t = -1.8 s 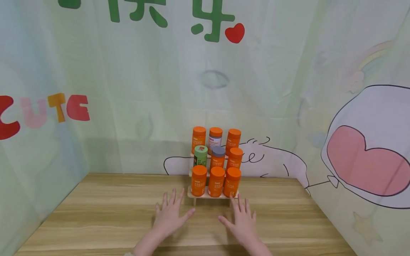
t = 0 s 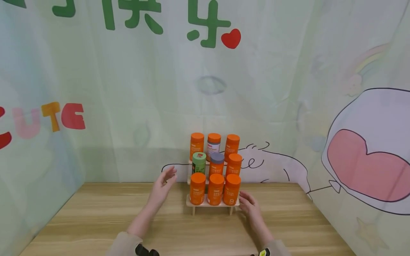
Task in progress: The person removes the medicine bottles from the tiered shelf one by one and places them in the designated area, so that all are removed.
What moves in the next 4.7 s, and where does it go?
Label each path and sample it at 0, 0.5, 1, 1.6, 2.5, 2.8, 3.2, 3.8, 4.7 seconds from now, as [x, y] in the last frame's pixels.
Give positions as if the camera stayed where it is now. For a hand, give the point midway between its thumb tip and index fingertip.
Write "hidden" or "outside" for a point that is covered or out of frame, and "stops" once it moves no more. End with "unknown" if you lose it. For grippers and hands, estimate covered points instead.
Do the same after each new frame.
orange medicine bottle: [197, 144] [197, 144] [197, 144] [197, 144] [197, 145] [194, 144] [187, 144] [172, 152] [131, 168]
left hand: [169, 170] [175, 155] [181, 143] [189, 138] [190, 140] [187, 138] [180, 137] [165, 144] [125, 161]

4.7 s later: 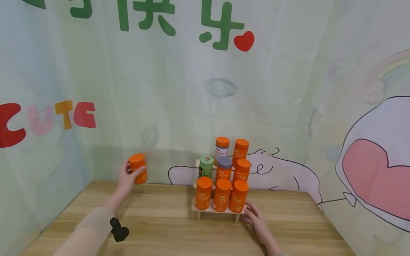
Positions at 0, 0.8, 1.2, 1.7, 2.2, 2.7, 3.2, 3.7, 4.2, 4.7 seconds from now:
orange medicine bottle: [138, 169] [111, 184] stops
left hand: [132, 161] [104, 175] [102, 177] [102, 178] [102, 171] [112, 160] [119, 154] [153, 140] [176, 136] [197, 133]

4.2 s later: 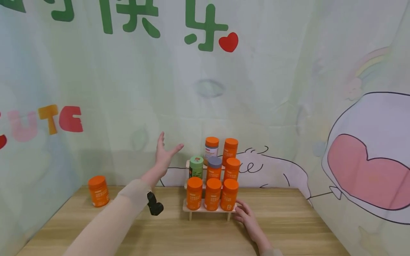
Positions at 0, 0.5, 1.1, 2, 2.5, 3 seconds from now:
left hand: [165, 137] [187, 134] [203, 138] [207, 141] stops

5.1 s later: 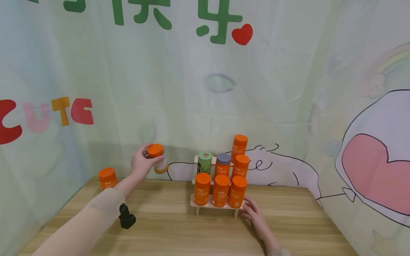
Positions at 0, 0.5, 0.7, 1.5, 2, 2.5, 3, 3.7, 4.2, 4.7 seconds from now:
white-labeled bottle with orange cap: [158, 159] [143, 167] [136, 171] [130, 180] stops
left hand: [151, 149] [135, 158] [130, 161] [124, 170] [123, 171] [123, 171] [124, 167] [137, 153] [162, 140] [185, 135]

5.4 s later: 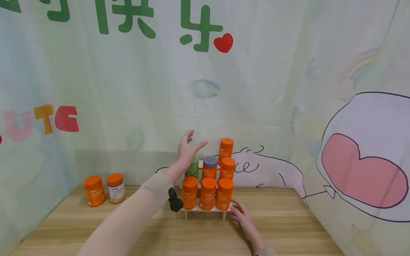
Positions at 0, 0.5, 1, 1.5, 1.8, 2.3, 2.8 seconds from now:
left hand: [192, 135] [205, 131] [216, 134] [221, 139] [221, 142] [221, 144] [215, 139]

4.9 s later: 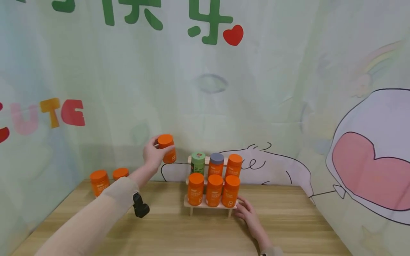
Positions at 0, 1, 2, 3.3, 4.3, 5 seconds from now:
orange medicine bottle: [167, 149] [147, 173] [143, 181] stops
left hand: [161, 140] [139, 165] [136, 172] [137, 161] [169, 148] [188, 154]

